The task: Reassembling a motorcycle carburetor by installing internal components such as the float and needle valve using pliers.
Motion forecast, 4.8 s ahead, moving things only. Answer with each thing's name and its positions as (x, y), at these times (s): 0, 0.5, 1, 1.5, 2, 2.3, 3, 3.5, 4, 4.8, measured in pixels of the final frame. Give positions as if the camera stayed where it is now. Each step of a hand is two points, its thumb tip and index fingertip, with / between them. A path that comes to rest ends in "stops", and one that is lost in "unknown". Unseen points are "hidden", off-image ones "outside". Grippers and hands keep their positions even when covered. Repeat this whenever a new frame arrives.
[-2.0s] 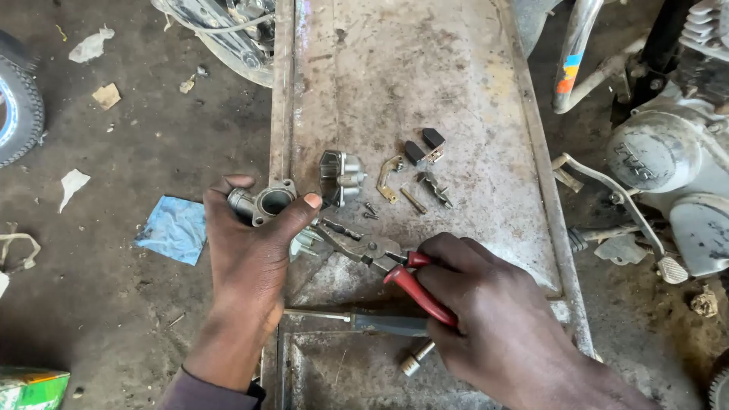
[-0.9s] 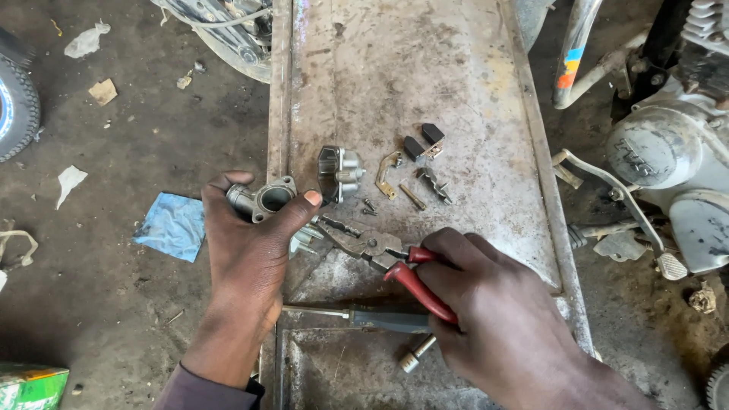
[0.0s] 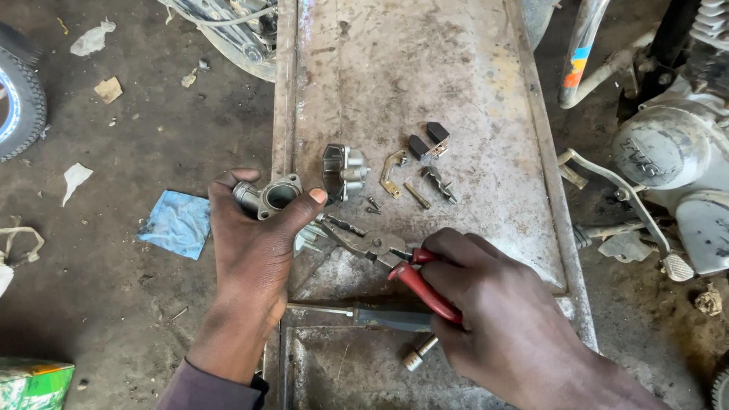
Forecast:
right hand: (443, 311)/(422, 295) (449, 310)/(415, 287) (438, 335)/(415, 333) (448, 312)/(420, 285) (437, 339)/(406, 330) (445, 311)/(415, 275) (418, 325)/(408, 325) (448, 311)/(412, 274) (418, 274)/(427, 269) (455, 315)/(425, 310)

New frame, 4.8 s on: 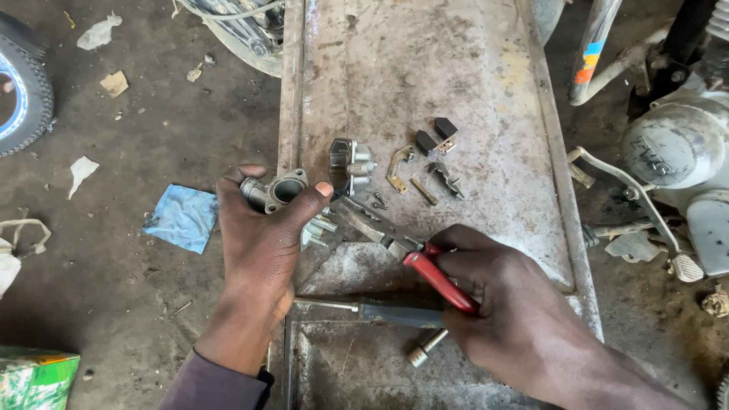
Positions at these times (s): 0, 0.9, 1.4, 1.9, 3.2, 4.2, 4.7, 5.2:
right hand: (459, 313)/(429, 308) (443, 337)/(417, 331) (454, 307)/(422, 274) (452, 328)/(417, 322) (450, 305)/(418, 285) (443, 318)/(424, 319) (422, 274)/(429, 266) (426, 277)/(431, 269)

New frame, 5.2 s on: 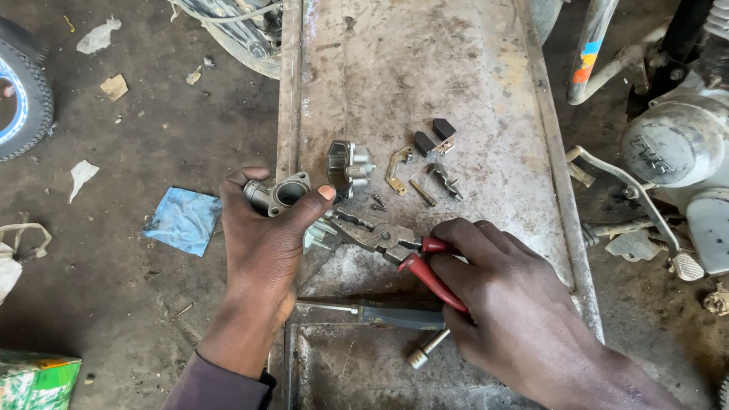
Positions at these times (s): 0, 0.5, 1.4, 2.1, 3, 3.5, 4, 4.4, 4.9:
red-handled pliers: (399, 244) (392, 256) (391, 255) (391, 257) (393, 258) (397, 250) (397, 245) (392, 256) (396, 245)
right hand: (427, 278)/(432, 270) (451, 318)/(423, 315) (437, 328)/(409, 317) (454, 320)/(414, 314) (451, 319)/(415, 317) (451, 302)/(423, 276) (440, 291)/(425, 270) (439, 330)/(416, 324) (430, 280)/(427, 266)

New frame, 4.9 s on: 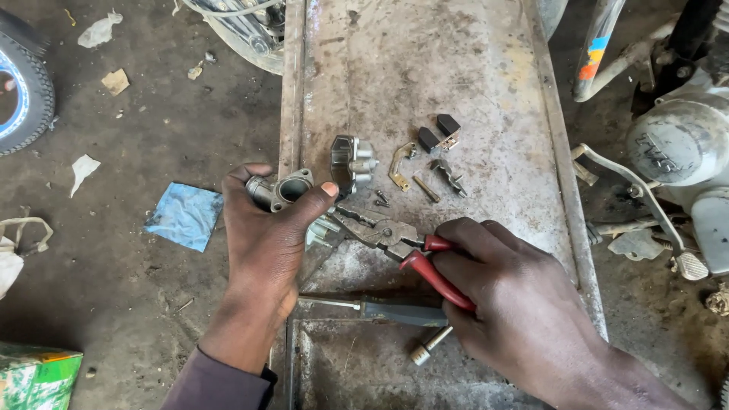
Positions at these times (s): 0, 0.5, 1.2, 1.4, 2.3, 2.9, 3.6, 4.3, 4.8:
right hand: (433, 277)/(431, 263) (457, 303)/(420, 269) (448, 291)/(432, 267) (452, 288)/(427, 277) (424, 275)/(437, 267) (416, 270)/(440, 263) (451, 304)/(420, 267) (439, 318)/(420, 324) (431, 275)/(435, 264)

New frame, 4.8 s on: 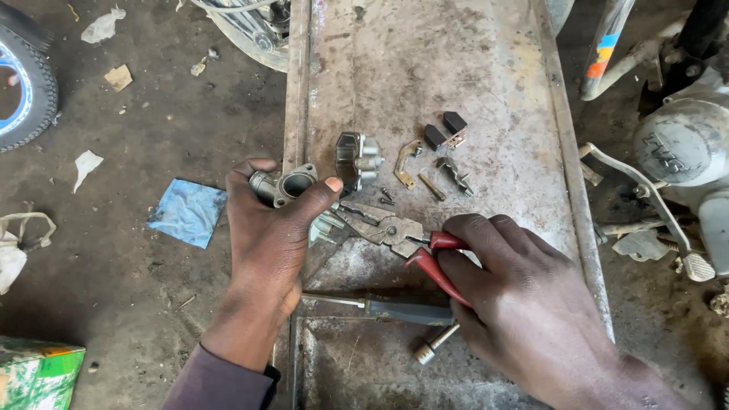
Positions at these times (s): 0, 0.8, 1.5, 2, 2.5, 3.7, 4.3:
right hand: (435, 273)/(440, 262) (436, 275)/(447, 265) (423, 276)/(439, 269) (460, 314)/(417, 295) (430, 280)/(431, 275) (457, 310)/(424, 294) (432, 280)/(433, 267)

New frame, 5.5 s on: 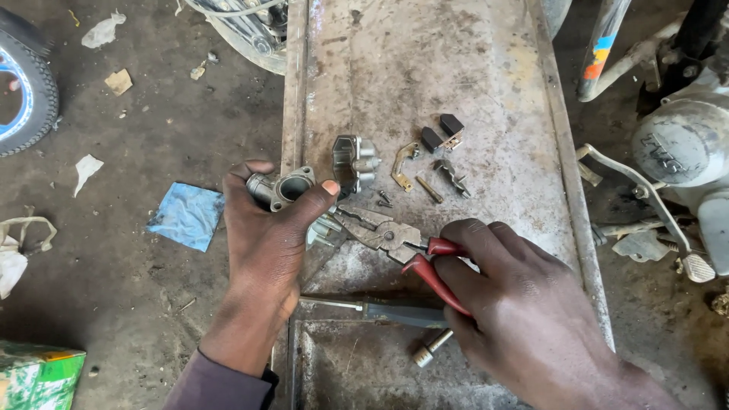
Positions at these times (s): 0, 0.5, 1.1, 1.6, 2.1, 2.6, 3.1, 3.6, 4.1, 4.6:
red-handled pliers: (401, 243) (399, 256) (400, 244) (396, 258) (400, 246) (397, 253) (400, 248) (396, 260) (399, 246) (400, 243)
right hand: (451, 298)/(436, 270) (429, 323)/(432, 328) (431, 284)/(431, 269) (446, 324)/(422, 322) (454, 305)/(434, 270) (450, 314)/(415, 288) (432, 292)/(430, 272) (447, 323)/(419, 322) (429, 283)/(437, 278) (419, 277)/(437, 268)

